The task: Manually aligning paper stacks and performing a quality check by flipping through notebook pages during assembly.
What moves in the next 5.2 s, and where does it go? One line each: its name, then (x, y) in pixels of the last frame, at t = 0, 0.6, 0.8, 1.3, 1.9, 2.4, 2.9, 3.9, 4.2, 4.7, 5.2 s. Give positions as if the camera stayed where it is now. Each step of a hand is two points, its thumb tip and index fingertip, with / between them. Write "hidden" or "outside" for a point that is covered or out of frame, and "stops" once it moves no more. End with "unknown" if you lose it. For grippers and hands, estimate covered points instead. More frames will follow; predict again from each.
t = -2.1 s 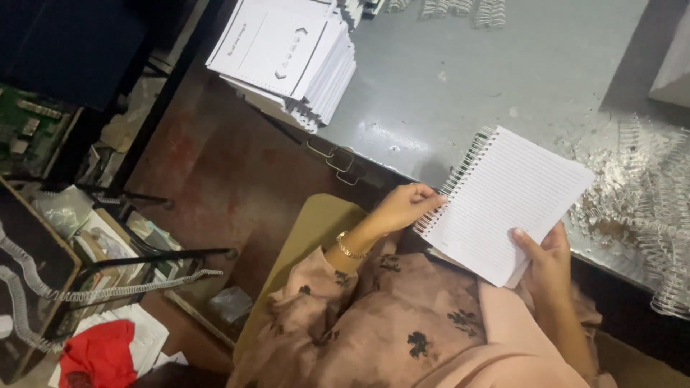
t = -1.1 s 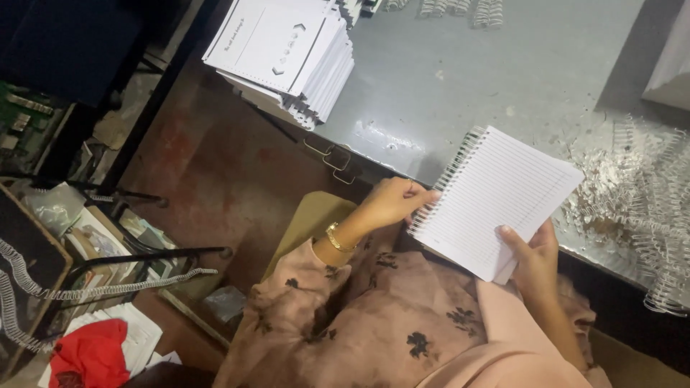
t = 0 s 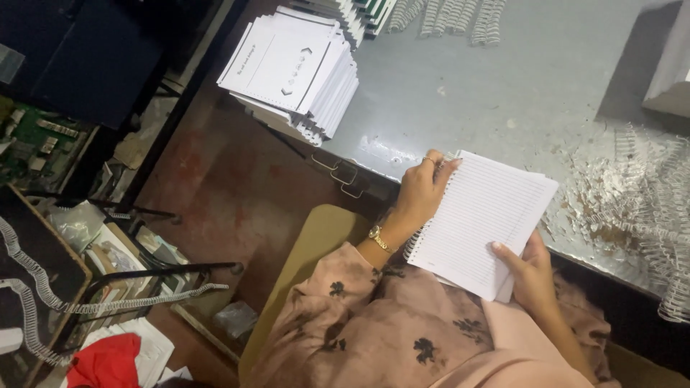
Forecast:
stack of punched lined notebook pages: (483, 224) (485, 224) (483, 227) (492, 214) (492, 197) (493, 185) (501, 185) (495, 187) (492, 188) (491, 190) (503, 180)
white wire binding coil: (433, 208) (440, 209) (438, 216) (443, 205) (441, 186) (446, 179) (447, 181) (447, 178) (447, 174) (447, 168) (403, 141)
left hand: (458, 162)/(443, 170) (462, 176)/(456, 166) (453, 175)/(457, 172) (455, 163)/(460, 160) (460, 167)/(451, 150) (464, 163)/(452, 142) (466, 154)/(458, 140) (454, 139)/(448, 123) (460, 153)/(446, 126) (454, 164)/(444, 147) (400, 140)/(392, 124)
right hand: (494, 244)/(509, 219) (498, 239)/(512, 216) (497, 238)/(509, 213) (504, 225)/(517, 203) (505, 205)/(527, 187) (514, 204)/(545, 176) (522, 169)/(535, 155) (518, 169)/(536, 155) (516, 171)/(535, 156) (509, 185)/(540, 161) (519, 181)/(548, 169)

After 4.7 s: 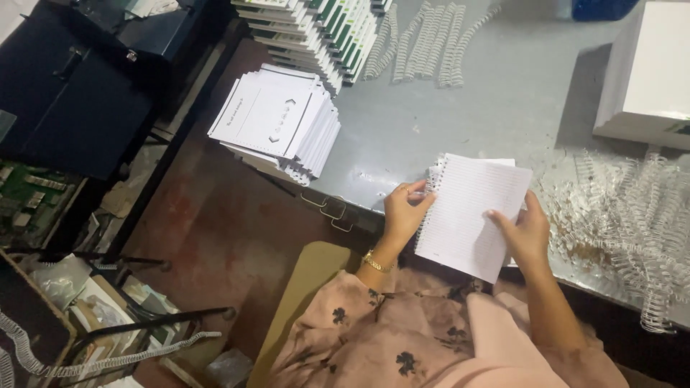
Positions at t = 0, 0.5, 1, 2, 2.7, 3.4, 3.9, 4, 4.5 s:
stack of punched lined notebook pages: (472, 217) (483, 206) (500, 202) (476, 211) (469, 213) (457, 219) (473, 197) (477, 205) (477, 205)
white wire binding coil: (427, 200) (383, 179) (363, 158) (379, 169) stops
left hand: (436, 195)/(425, 180) (383, 177)/(375, 162) (369, 155)/(362, 143) (433, 231)/(429, 230) (438, 238)/(423, 231) (423, 210)/(428, 189) (465, 129)/(445, 100) (453, 170)/(432, 148) (455, 223)/(439, 181)
right hand: (488, 211)/(513, 187) (497, 207)/(523, 194) (516, 205)/(535, 186) (499, 231)/(525, 202) (490, 252)/(517, 219) (493, 224)/(527, 171) (496, 220)/(509, 204) (497, 221)/(510, 211) (499, 220)/(520, 205)

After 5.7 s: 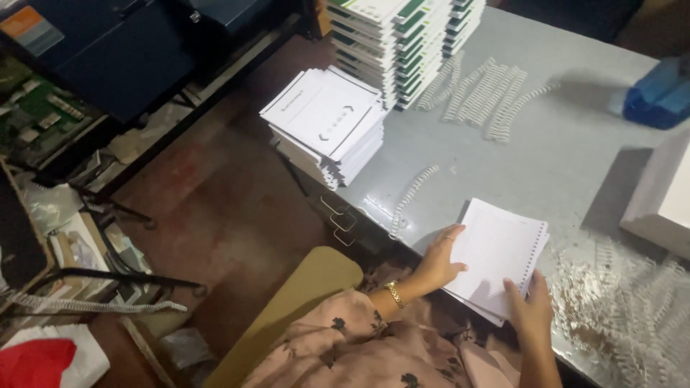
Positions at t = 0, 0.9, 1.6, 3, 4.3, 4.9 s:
stack of punched lined notebook pages: (496, 257) (490, 256) (482, 260) (472, 259) (464, 261) (474, 263)
left hand: (467, 268)/(463, 227) (465, 250)/(450, 223) (461, 247)/(449, 227) (453, 250)/(439, 227) (445, 246)/(433, 230) (456, 239)/(443, 231)
right hand: (508, 282)/(530, 270) (488, 284)/(523, 268) (481, 289)/(534, 271) (472, 294)/(511, 274) (467, 290)/(502, 264) (460, 305)/(456, 276)

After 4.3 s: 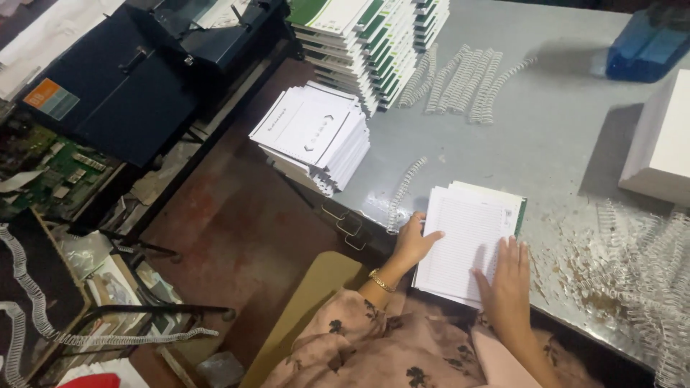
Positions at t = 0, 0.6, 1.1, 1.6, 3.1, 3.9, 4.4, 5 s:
stack of punched lined notebook pages: (464, 245) (472, 245) (474, 246) (531, 219) (503, 227) (498, 234) (497, 230) (493, 236)
left hand: (443, 233)/(430, 220) (450, 225)/(440, 220) (453, 236)/(459, 227) (437, 213)/(440, 197) (459, 216)/(445, 212) (465, 222)/(450, 195) (456, 218)/(448, 199) (452, 220)/(443, 197)
right hand: (470, 273)/(499, 242) (464, 289)/(455, 260) (482, 288)/(457, 263) (555, 261)/(560, 243) (536, 244)/(547, 218) (534, 256)/(556, 222) (531, 254)/(560, 224) (530, 252)/(542, 232)

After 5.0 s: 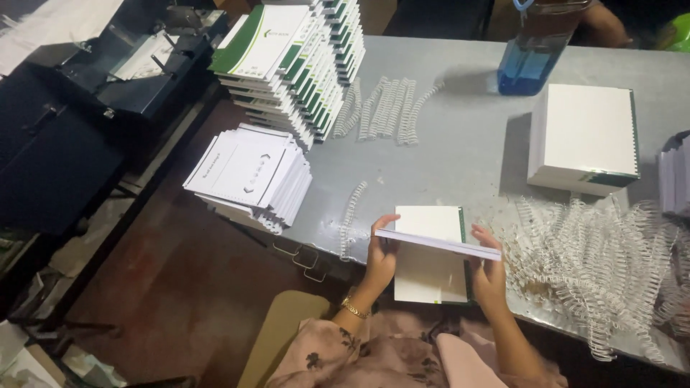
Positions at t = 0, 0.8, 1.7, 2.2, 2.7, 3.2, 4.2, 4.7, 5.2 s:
stack of punched lined notebook pages: (438, 245) (435, 240) (433, 244) (433, 239) (432, 241) (432, 244) (434, 235) (431, 237) (412, 249)
left hand: (399, 237)/(387, 217) (397, 236)/(394, 228) (395, 240)/(391, 232) (397, 236)/(389, 230) (394, 234)/(389, 224) (391, 237)/(387, 231) (367, 212)/(380, 210) (398, 236)/(390, 226) (380, 239)/(378, 226)
right hand: (472, 253)/(477, 233) (467, 254)/(475, 232) (470, 254)/(469, 238) (464, 251)/(469, 236) (464, 252)/(471, 236) (466, 251)/(471, 240) (460, 268)/(467, 251) (435, 278)/(453, 261) (465, 282)/(457, 266)

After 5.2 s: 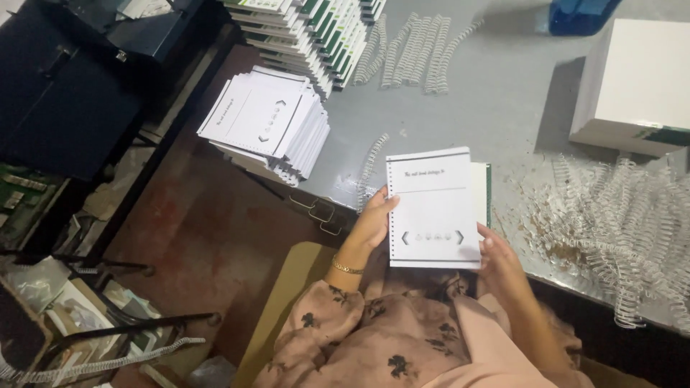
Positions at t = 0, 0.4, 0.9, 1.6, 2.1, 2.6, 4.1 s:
stack of punched lined notebook pages: (433, 208) (453, 212) (468, 200) (453, 249) (444, 229) (447, 223) (463, 225)
left hand: (400, 196)/(399, 182) (418, 198)/(419, 182) (407, 173)/(420, 180) (428, 221)/(445, 203) (426, 208)/(420, 198) (429, 211)/(422, 192) (432, 223)/(444, 222)
right hand: (487, 244)/(479, 227) (483, 245)/(489, 222) (508, 240)/(515, 211) (509, 246)/(516, 227) (474, 235)/(479, 225) (472, 232)/(478, 220) (495, 210)/(502, 199)

